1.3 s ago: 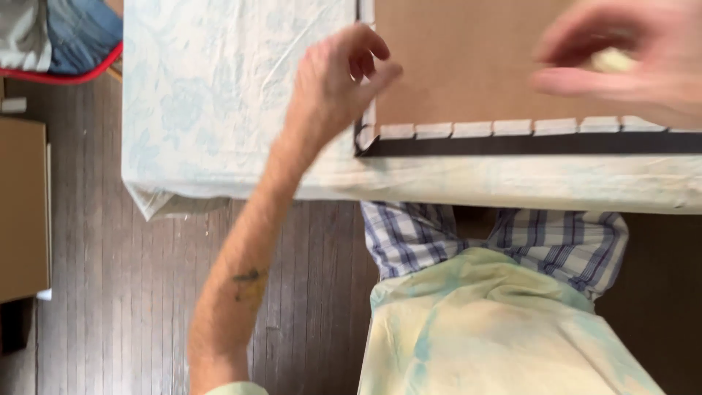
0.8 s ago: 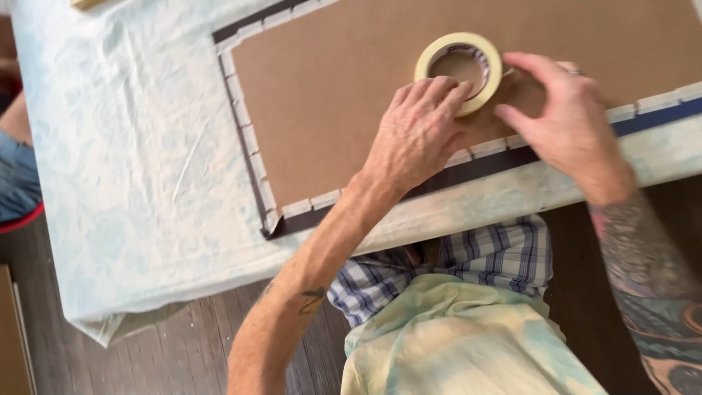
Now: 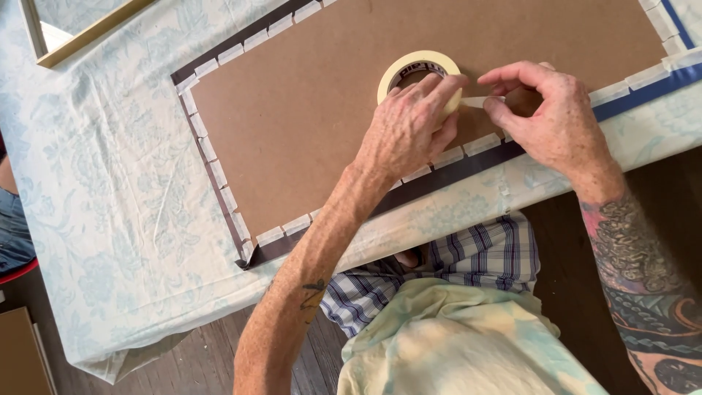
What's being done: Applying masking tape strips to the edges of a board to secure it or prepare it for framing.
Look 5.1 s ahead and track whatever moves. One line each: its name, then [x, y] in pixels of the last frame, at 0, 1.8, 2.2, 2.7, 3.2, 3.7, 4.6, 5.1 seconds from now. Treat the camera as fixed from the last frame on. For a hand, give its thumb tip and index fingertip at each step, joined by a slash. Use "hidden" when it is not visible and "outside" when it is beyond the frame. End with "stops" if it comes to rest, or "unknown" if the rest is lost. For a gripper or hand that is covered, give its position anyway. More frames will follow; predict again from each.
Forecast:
short strip of masking tape: [474, 102] [427, 146] [298, 213] [234, 217] [178, 238] [180, 246] [173, 230] [213, 218]
left hand: [452, 115]/[459, 89] [245, 282]/[227, 289] [245, 260]/[223, 263] [234, 258]/[227, 261] [225, 263]/[216, 265] [220, 267]/[211, 271] [237, 259]/[230, 253] [235, 255]/[235, 247]
right hand: [488, 103]/[481, 84] [424, 145]/[429, 133] [303, 233]/[285, 190] [269, 264]/[221, 189] [232, 262]/[164, 226] [227, 265]/[159, 232] [220, 257]/[158, 208] [218, 229]/[201, 195]

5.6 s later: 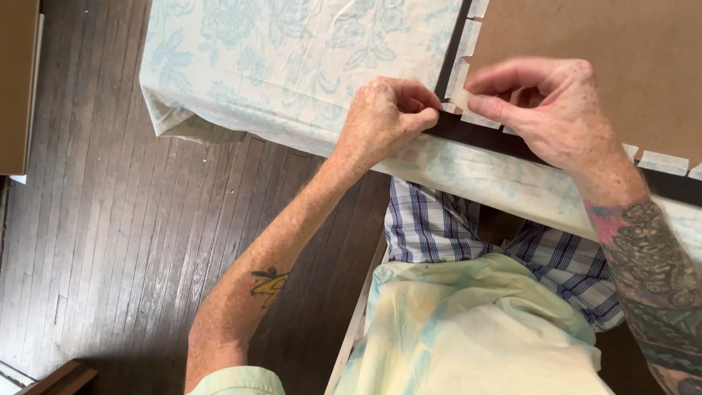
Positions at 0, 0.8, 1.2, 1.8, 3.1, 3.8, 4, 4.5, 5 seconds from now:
short strip of masking tape: [461, 99] [453, 114] [450, 112] [448, 110] [444, 107] [449, 111] [450, 109] [447, 108] [444, 104]
left hand: [430, 115]/[441, 114] [433, 115]/[442, 103] [431, 114]/[436, 99] [433, 113]/[435, 97] [441, 112]/[436, 99] [436, 112]/[428, 95] [435, 111]/[427, 95] [437, 111]/[427, 104] [442, 109]/[428, 98]
right hand: [468, 103]/[469, 87] [451, 109]/[460, 94] [447, 107]/[458, 91] [442, 106]/[456, 94] [437, 112]/[451, 97] [450, 112]/[455, 85] [465, 110]/[458, 84] [445, 111]/[437, 97] [448, 102]/[451, 97]

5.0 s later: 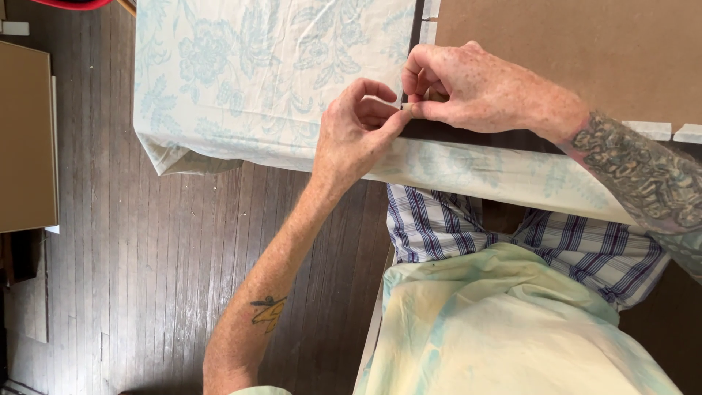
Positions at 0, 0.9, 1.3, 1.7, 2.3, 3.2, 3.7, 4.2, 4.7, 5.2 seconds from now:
left hand: [407, 114]/[393, 105] [408, 110]/[383, 100] [404, 112]/[391, 98] [411, 108]/[394, 96] [402, 109]/[400, 94] [400, 110]/[399, 95] [403, 109]/[397, 93] [397, 110]/[390, 88] [392, 113]/[388, 87] [402, 107]/[382, 91]
right hand: [412, 106]/[415, 101] [413, 114]/[430, 115] [409, 115]/[434, 111] [412, 112]/[436, 107] [415, 110]/[441, 105] [433, 109]/[443, 112] [438, 110]/[433, 111] [455, 119]/[430, 107] [456, 125]/[430, 110] [448, 97]/[406, 104]

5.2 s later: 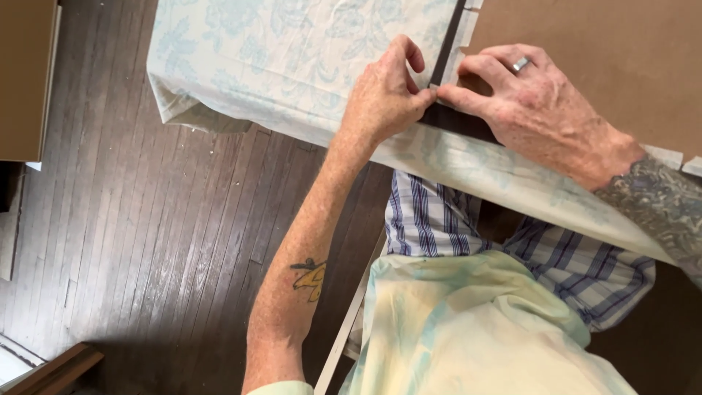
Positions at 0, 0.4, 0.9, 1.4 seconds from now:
left hand: [430, 96]/[415, 75] [434, 94]/[408, 90] [433, 96]/[410, 108] [456, 144]/[432, 111]

